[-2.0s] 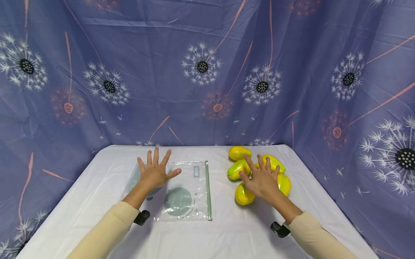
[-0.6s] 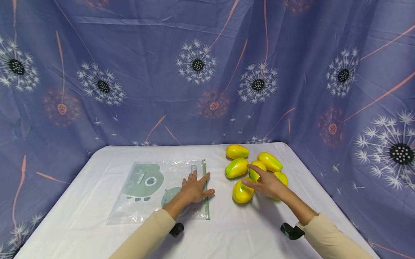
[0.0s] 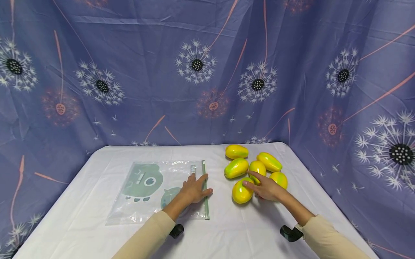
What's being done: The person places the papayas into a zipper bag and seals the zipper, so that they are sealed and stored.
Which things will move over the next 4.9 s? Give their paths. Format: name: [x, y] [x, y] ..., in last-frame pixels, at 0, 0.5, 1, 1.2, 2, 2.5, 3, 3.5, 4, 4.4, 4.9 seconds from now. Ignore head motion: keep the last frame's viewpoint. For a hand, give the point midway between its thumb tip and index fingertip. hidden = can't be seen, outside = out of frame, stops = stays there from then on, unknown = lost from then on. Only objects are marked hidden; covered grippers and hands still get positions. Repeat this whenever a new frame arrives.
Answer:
yellow-green papaya: [243, 191] [243, 191] [242, 191] [242, 191] [240, 191] [239, 188] [232, 182] [220, 169] [212, 164] [209, 167] [205, 171]
left hand: [209, 184] [208, 182] [205, 183] [204, 183] [201, 181] [201, 180] [199, 177] [198, 175] [195, 172] [193, 167] [191, 165]
right hand: [246, 178] [246, 179] [245, 180] [244, 180] [239, 182] [238, 181] [232, 175] [222, 161] [215, 157] [212, 159] [208, 165]

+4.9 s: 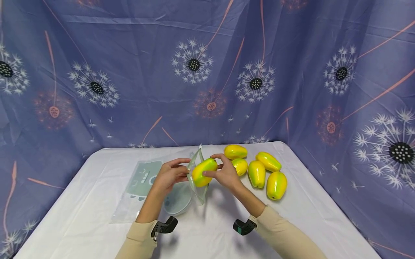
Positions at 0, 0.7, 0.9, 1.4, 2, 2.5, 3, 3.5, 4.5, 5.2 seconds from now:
yellow-green papaya: [204, 173] [201, 176] [197, 178] [198, 177] [199, 177] [194, 177] [187, 183] [184, 185] stops
left hand: [189, 167] [186, 164] [186, 164] [176, 164] [170, 166] stops
right hand: [207, 166] [202, 169] [199, 170] [198, 171] [199, 173] [194, 171] [195, 171] [197, 168] [230, 151] [237, 158]

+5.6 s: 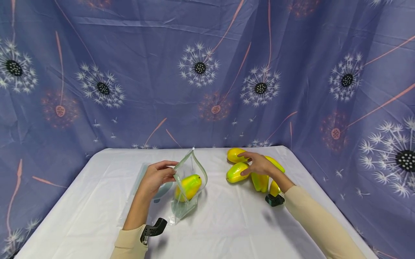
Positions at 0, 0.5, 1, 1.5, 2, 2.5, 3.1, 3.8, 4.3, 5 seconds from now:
yellow-green papaya: [238, 173] [237, 172] [238, 172] [237, 171] [236, 167] [230, 166] [226, 161] [211, 160] [201, 163] [199, 163]
right hand: [240, 166] [240, 170] [241, 171] [241, 171] [239, 167] [234, 165] [228, 161] [213, 159] [204, 161] [200, 161]

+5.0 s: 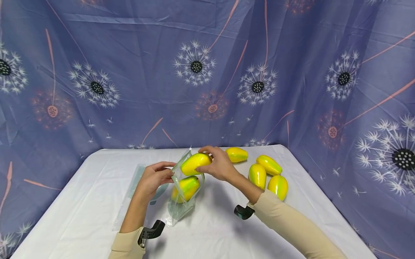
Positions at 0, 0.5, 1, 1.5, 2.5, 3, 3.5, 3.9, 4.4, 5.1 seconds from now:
yellow-green papaya: [196, 164] [194, 166] [193, 168] [191, 169] [189, 172] [187, 173] [185, 175] stops
right hand: [197, 162] [195, 164] [196, 165] [193, 166] [189, 168] [188, 170] [188, 173] [191, 171] [205, 165] [229, 160]

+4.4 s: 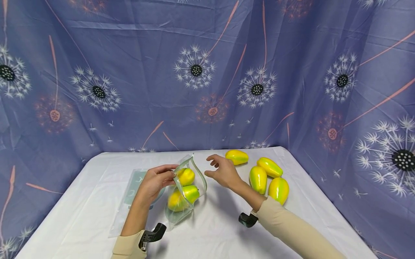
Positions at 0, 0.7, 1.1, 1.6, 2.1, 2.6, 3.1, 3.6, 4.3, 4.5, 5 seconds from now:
yellow-green papaya: [258, 180] [258, 180] [258, 180] [258, 180] [258, 180] [257, 180] [257, 180] [254, 178] [245, 175] [241, 174] [230, 173]
right hand: [205, 168] [229, 163] [246, 162] [257, 165] [257, 168] [256, 170] [256, 171] [253, 169] [244, 166] [240, 164] [228, 164]

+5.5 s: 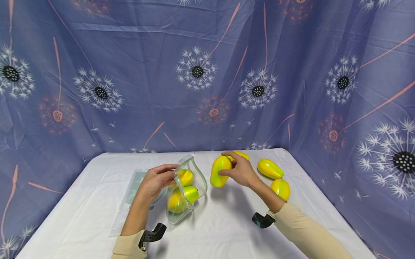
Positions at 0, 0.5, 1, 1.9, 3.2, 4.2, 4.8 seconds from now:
yellow-green papaya: [220, 171] [213, 172] [206, 178] [199, 185] [196, 189] [191, 194] [188, 195]
right hand: [220, 164] [213, 166] [208, 172] [202, 180] [198, 183] [196, 186] [195, 188]

